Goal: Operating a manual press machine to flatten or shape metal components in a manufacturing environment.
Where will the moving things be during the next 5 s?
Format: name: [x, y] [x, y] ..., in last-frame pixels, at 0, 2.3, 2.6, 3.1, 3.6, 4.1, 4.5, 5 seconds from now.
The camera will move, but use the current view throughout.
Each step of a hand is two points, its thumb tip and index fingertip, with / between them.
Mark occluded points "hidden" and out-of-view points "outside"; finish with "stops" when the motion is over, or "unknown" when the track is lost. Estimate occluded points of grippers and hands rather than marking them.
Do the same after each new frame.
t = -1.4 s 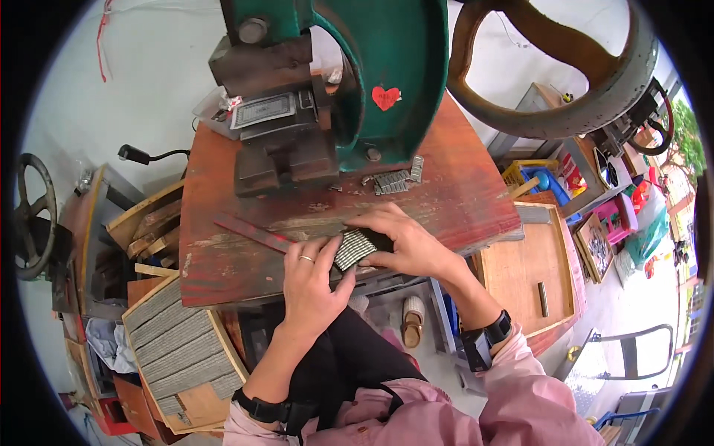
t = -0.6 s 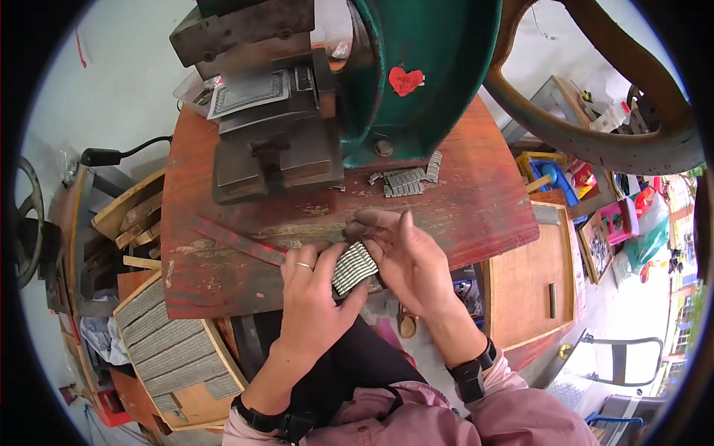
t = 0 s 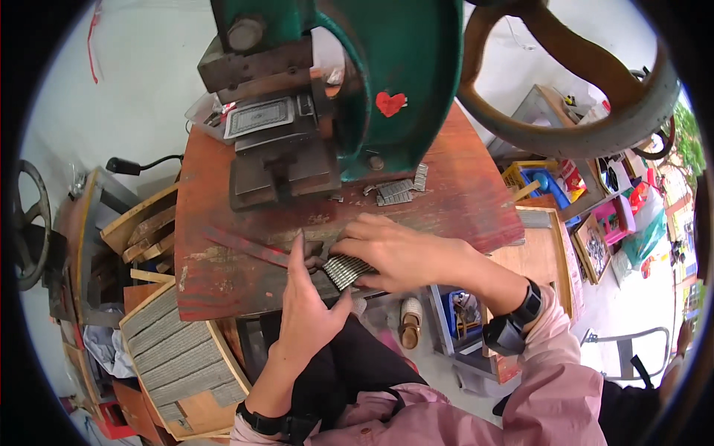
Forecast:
bundle of metal link strips: hidden [171, 421] [171, 421] [179, 412] [199, 404] [240, 328] [354, 266] [294, 204]
left hand: [346, 290]/[298, 231] [233, 378]/[223, 373] [203, 408]/[192, 405] [196, 410]/[183, 412] [211, 407]/[197, 407] [247, 347]/[228, 320] [340, 283]/[332, 239] [291, 227]/[228, 173]

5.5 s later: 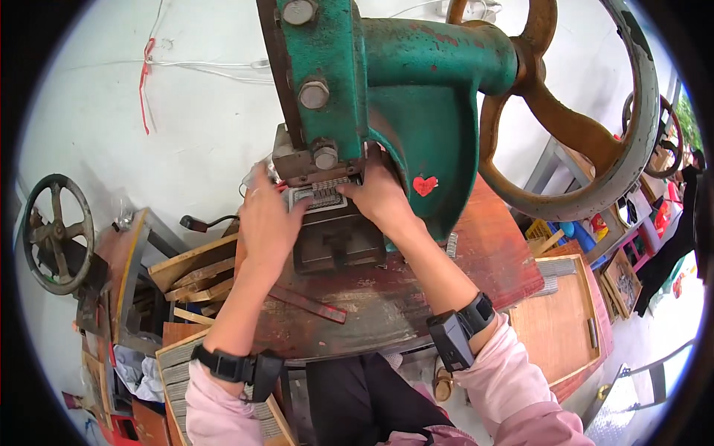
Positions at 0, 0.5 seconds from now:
flat red bar: [307, 304] [295, 289]
left hand: [304, 200]/[268, 168] [286, 301]/[281, 279]
right hand: [343, 190]/[367, 144] [392, 271]/[407, 231]

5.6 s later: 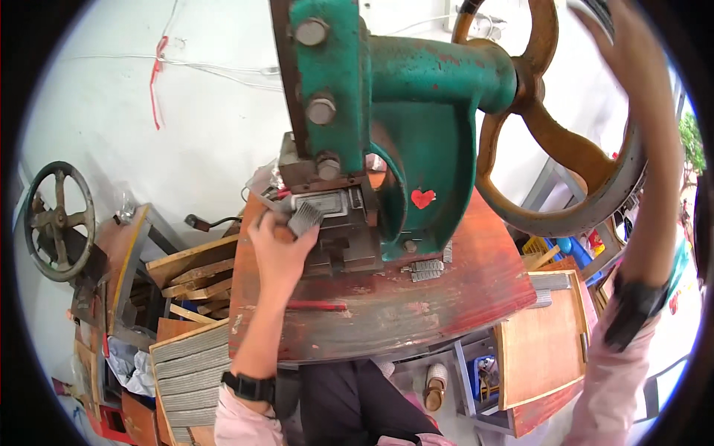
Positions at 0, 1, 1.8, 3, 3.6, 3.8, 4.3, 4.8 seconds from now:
bundle of metal link strips: [305, 219] [392, 346] [392, 324] [406, 322] stops
steel cylindrical rod: [583, 347] [583, 347] [581, 349] [428, 297] [431, 305] [434, 302] [418, 304] [434, 301]
large spoked press flywheel: [563, 106] [542, 117] stops
left hand: [314, 231]/[288, 220] [394, 357]/[383, 343] [404, 330]/[394, 309] [412, 333]/[395, 315] stops
right hand: [591, 17]/outside [460, 335]/[448, 329] [583, 350]/[590, 347] [411, 305]/[416, 283] [412, 312]/[418, 293] [418, 310]/[424, 291] [410, 316]/[412, 299] [415, 308]/[419, 289]

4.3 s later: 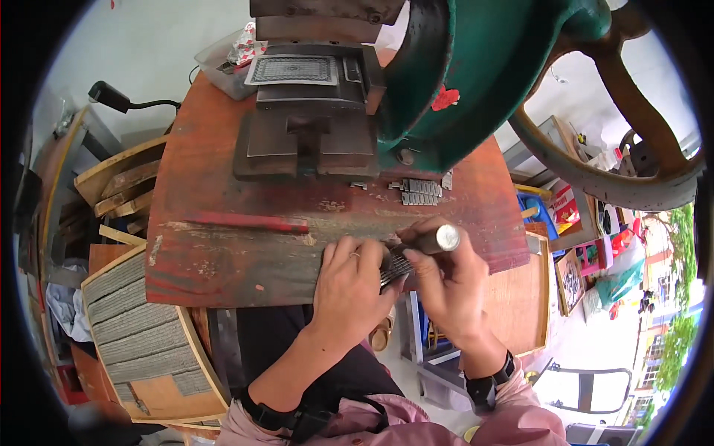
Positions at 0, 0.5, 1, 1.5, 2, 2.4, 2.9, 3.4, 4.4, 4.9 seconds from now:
bundle of metal link strips: [395, 265] [398, 261] [396, 262] [394, 264] [394, 262] [392, 263] [395, 262] [369, 276] [343, 263] [339, 261]
steel cylindrical rod: [428, 241] [462, 244] [455, 244] [437, 252] [489, 274] [449, 268] [476, 256] [398, 252] [388, 204] [389, 205]
left hand: [394, 279]/[384, 254] [399, 276]/[386, 253] [397, 277]/[386, 255] [395, 279]/[387, 255] [395, 276]/[385, 256] [391, 278]/[382, 256] [395, 281]/[385, 248] [378, 282]/[349, 225] [341, 278]/[286, 206] [335, 279]/[298, 215]
right hand: [406, 255]/[415, 231] [425, 246]/[439, 221] [429, 256]/[441, 229] [418, 263]/[425, 243] [452, 277]/[465, 248] [425, 274]/[433, 253] [447, 262]/[459, 238] [380, 267]/[387, 237] [381, 215]/[383, 189] [372, 284]/[365, 245]

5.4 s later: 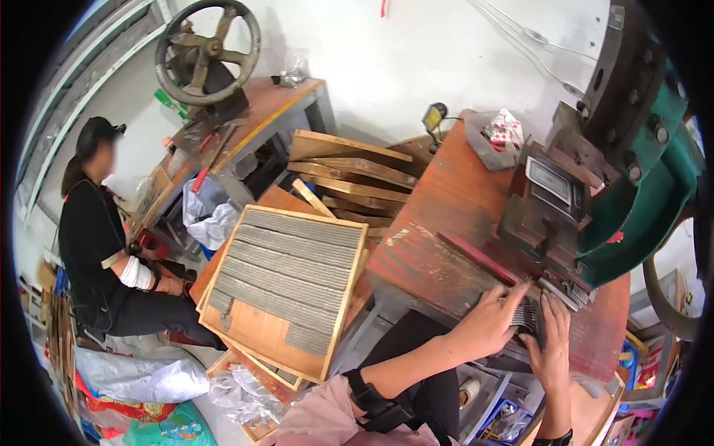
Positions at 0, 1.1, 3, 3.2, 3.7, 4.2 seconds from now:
bundle of metal link strips: [523, 316] [582, 404] hidden hidden hidden hidden
bundle of metal link strips: [221, 302] hidden [230, 298] [230, 298] [231, 299] [236, 300]
left hand: [513, 328]/[525, 281] [500, 317]/[502, 296] [235, 306]/[224, 296] [235, 305]/[223, 296] [237, 307]/[221, 299] [246, 309]/[232, 293]
right hand: [526, 338]/[543, 298] [577, 405]/[585, 398] [593, 378]/[602, 373] [594, 376]/[603, 371] [596, 379]/[605, 373] [601, 385]/[609, 378]

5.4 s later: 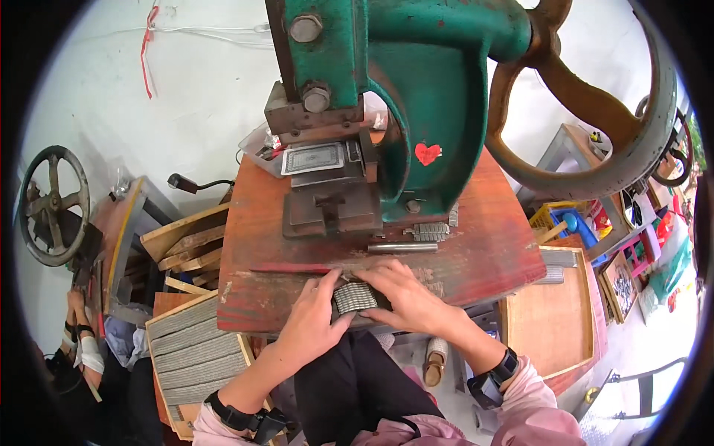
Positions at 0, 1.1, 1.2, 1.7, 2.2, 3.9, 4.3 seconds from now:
bundle of metal link strips: [355, 298] [322, 154] [326, 154] [328, 152] [325, 143] [325, 143] hidden
flat red bar: [292, 269] [292, 269] [301, 272] [296, 181] [305, 169] [310, 165] [306, 170]
large spoked press flywheel: [578, 72] [578, 72] [578, 72] [578, 72] [578, 72] [587, 63] [588, 61]
left hand: [349, 316]/[337, 267] [284, 257]/[276, 237] [291, 278]/[289, 255] [279, 198]/[275, 175] [308, 177]/[293, 155] [324, 166]/[302, 169] [332, 171]/[320, 164]
right hand: [371, 312]/[358, 268] [340, 158]/[363, 116] [344, 158]/[357, 125] [352, 175]/[363, 142] [404, 264]/[412, 237] unknown

